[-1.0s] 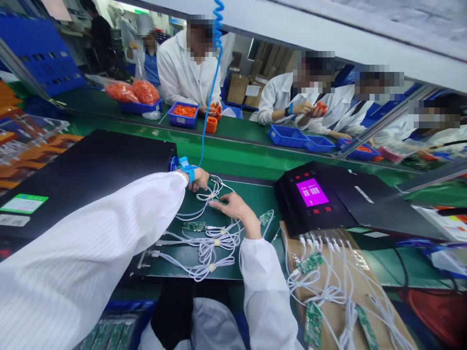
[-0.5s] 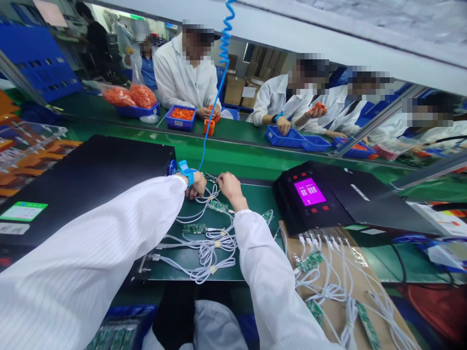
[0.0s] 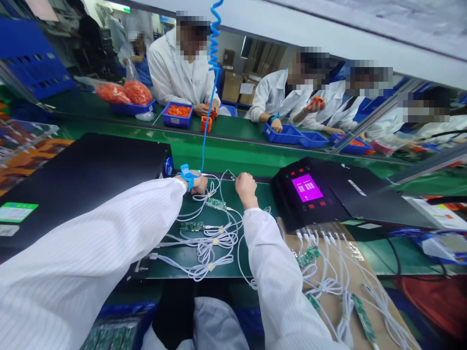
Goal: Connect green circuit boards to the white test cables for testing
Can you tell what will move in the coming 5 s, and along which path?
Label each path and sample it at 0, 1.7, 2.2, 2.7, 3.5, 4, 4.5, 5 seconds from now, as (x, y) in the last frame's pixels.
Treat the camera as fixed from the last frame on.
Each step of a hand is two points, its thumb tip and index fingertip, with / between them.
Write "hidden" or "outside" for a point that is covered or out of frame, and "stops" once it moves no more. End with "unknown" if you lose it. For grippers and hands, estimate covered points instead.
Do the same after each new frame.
green circuit board: hidden hidden (194, 176) (193, 173) (194, 173) (191, 174) (185, 179) (179, 186)
left hand: (209, 200)/(201, 197) (200, 192)/(194, 187) (194, 182)/(191, 175) (195, 176)/(195, 173) (191, 176)/(191, 172) (189, 175)/(189, 175) (198, 174)/(194, 171) (107, 169)/(114, 164)
right hand: (241, 179)/(239, 179) (216, 192)/(215, 191) (200, 177)/(197, 176) (204, 171)/(201, 172) (197, 177)/(199, 173) (185, 181)/(185, 182) (185, 186)/(183, 184) (175, 193)/(177, 186)

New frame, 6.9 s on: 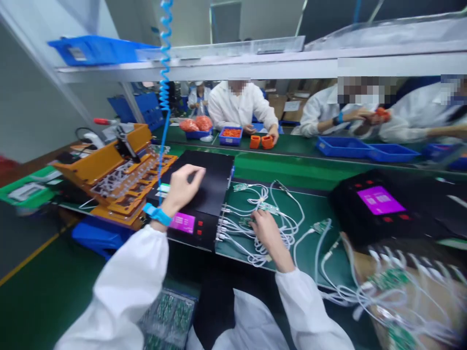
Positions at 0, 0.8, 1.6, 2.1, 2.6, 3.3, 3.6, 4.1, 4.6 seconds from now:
green circuit board: (253, 223) (273, 220) hidden hidden hidden hidden hidden hidden hidden
white test cable: (263, 243) (265, 239) (265, 242) (276, 240) (277, 237) (277, 239) (277, 238) (278, 243) (278, 243)
left hand: (203, 169)/(204, 172) (267, 218)/(263, 220) (259, 221)/(263, 233) (270, 220)/(275, 227) (272, 214)/(275, 223) (270, 213)/(271, 224) (261, 214)/(264, 221) (266, 197)/(268, 200) (272, 202)/(272, 210)
right hand: (252, 221)/(250, 218) (273, 227)/(274, 223) (252, 205)/(263, 221) (268, 180)/(276, 199) (274, 179)/(284, 193) (293, 168)/(298, 182) (269, 193)/(279, 197) (273, 208)/(271, 205) (277, 209)/(276, 208)

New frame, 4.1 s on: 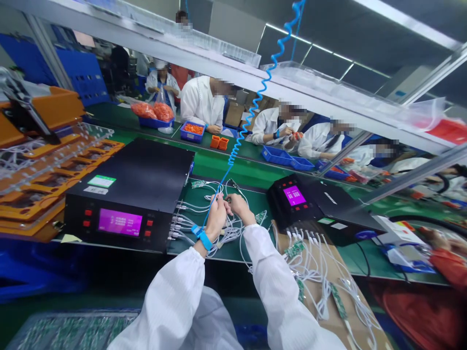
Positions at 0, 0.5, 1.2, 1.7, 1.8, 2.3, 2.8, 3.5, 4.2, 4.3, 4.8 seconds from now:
green circuit board: (227, 199) (227, 203) (242, 191) (240, 185) (240, 185) (239, 185) (242, 199) hidden hidden hidden hidden
green circuit board: (233, 186) (233, 186) (233, 186) (233, 186) (233, 186) hidden hidden (238, 181) (234, 186) (233, 186) (255, 175)
white test cable: (225, 220) (226, 224) (236, 226) (235, 223) (239, 225) (229, 218) (231, 227) (229, 226) (229, 226) (229, 226) hidden
left hand: (221, 193)/(223, 196) (226, 198)/(226, 205) (241, 205)/(241, 211) (243, 206)/(239, 218) (243, 207)/(241, 221) (229, 195)/(228, 198) (239, 200)/(237, 207) (232, 202)/(229, 203) (232, 187)/(233, 190) (231, 187)/(233, 190) (230, 196)/(233, 203)
right hand: (226, 204)/(225, 202) (229, 205)/(229, 203) (235, 182)/(244, 195) (240, 173)/(245, 185) (248, 167)/(251, 179) (236, 177)/(241, 186) (242, 181)/(238, 185) (233, 176)/(239, 179) (236, 189)/(233, 186) (235, 189)/(233, 187) (247, 173)/(247, 180)

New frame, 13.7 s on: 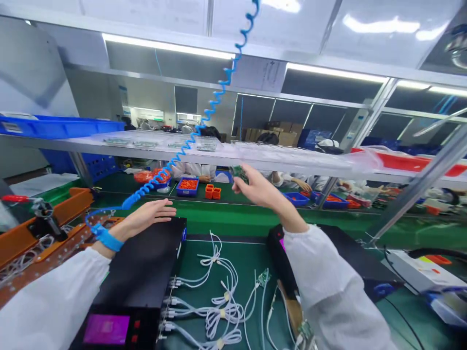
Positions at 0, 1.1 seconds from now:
green circuit board: (238, 173) (188, 134)
green circuit board: (238, 173) (188, 134)
green circuit board: (238, 173) (188, 134)
green circuit board: (238, 173) (188, 134)
left hand: (170, 200)/(172, 203) (170, 222)/(173, 224)
right hand: (232, 177)/(232, 177) (188, 133)/(190, 133)

